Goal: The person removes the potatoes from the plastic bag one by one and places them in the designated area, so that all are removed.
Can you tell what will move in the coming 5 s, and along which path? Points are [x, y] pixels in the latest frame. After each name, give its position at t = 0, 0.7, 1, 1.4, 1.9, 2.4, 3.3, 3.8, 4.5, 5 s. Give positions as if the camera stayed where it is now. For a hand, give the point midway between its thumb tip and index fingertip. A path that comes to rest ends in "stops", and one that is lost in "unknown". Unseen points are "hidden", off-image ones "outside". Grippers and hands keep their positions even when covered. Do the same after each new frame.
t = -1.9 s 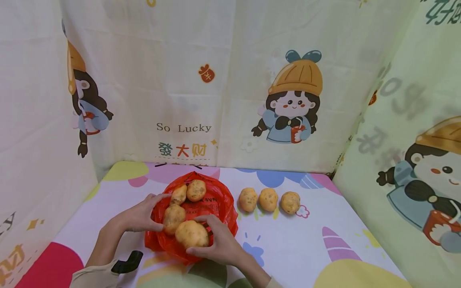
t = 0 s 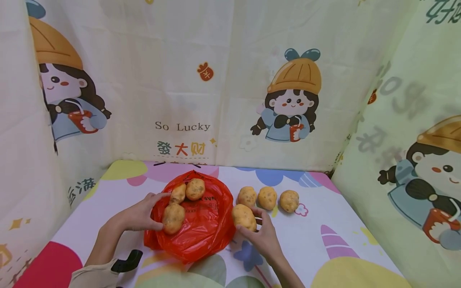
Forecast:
right hand: [244, 219] [246, 223] [246, 223] [246, 223] [246, 219] [244, 214] [213, 211] [197, 215] [182, 218] [173, 219]

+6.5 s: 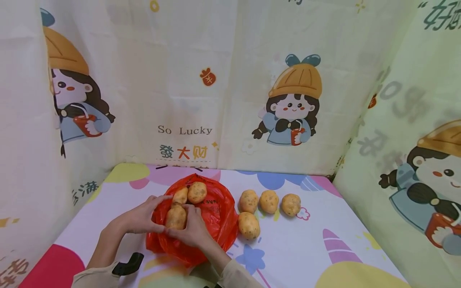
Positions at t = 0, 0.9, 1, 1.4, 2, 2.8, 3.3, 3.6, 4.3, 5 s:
brownish oval potato: [176, 218] [184, 220] [184, 220] [188, 221] [193, 222] [205, 221] [214, 220] [224, 217] [246, 215] [263, 217]
right hand: [172, 221] [179, 221] [180, 221] [184, 222] [189, 223] [201, 222] [211, 221] [222, 218] [246, 215] [262, 218]

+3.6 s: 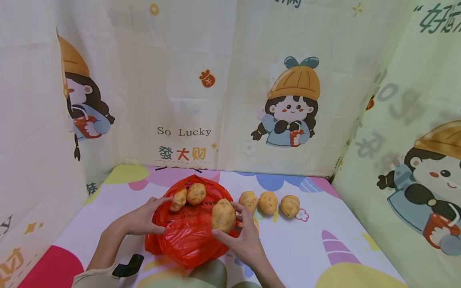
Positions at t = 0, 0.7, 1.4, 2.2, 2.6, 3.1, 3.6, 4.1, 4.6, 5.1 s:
brownish oval potato: [223, 218] [245, 216] [261, 218] [271, 223] stops
right hand: [221, 218] [246, 216] [261, 218] [271, 224] [271, 229] [268, 227] [268, 226] [269, 221] [260, 214] [247, 208]

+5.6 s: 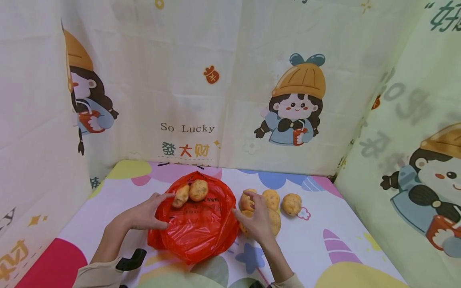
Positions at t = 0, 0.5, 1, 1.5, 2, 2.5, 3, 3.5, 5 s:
right hand: [238, 204] [225, 201] [217, 200] [212, 202] [207, 199] [201, 197] [199, 194] stops

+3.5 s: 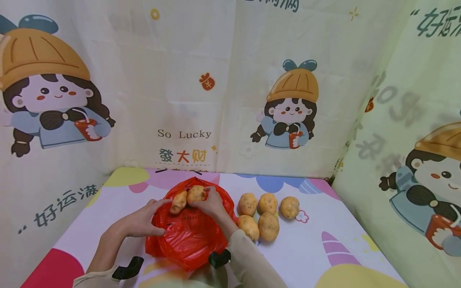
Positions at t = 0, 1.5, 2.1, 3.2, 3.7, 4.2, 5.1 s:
round speckled potato: [197, 195] [196, 194] [199, 194] [201, 198] [203, 204] [208, 207] [222, 207]
right hand: [196, 197] [196, 195] [199, 195] [203, 199] [206, 206] [211, 209] [225, 212]

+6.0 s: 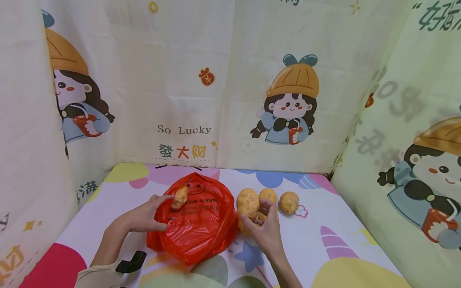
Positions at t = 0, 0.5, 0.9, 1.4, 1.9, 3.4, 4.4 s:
round speckled potato: [248, 205] [263, 206] [273, 209] [285, 212] [291, 217] [289, 223] [287, 221]
right hand: [251, 210] [266, 213] [279, 214] [291, 217] [296, 221] [295, 223] [275, 207]

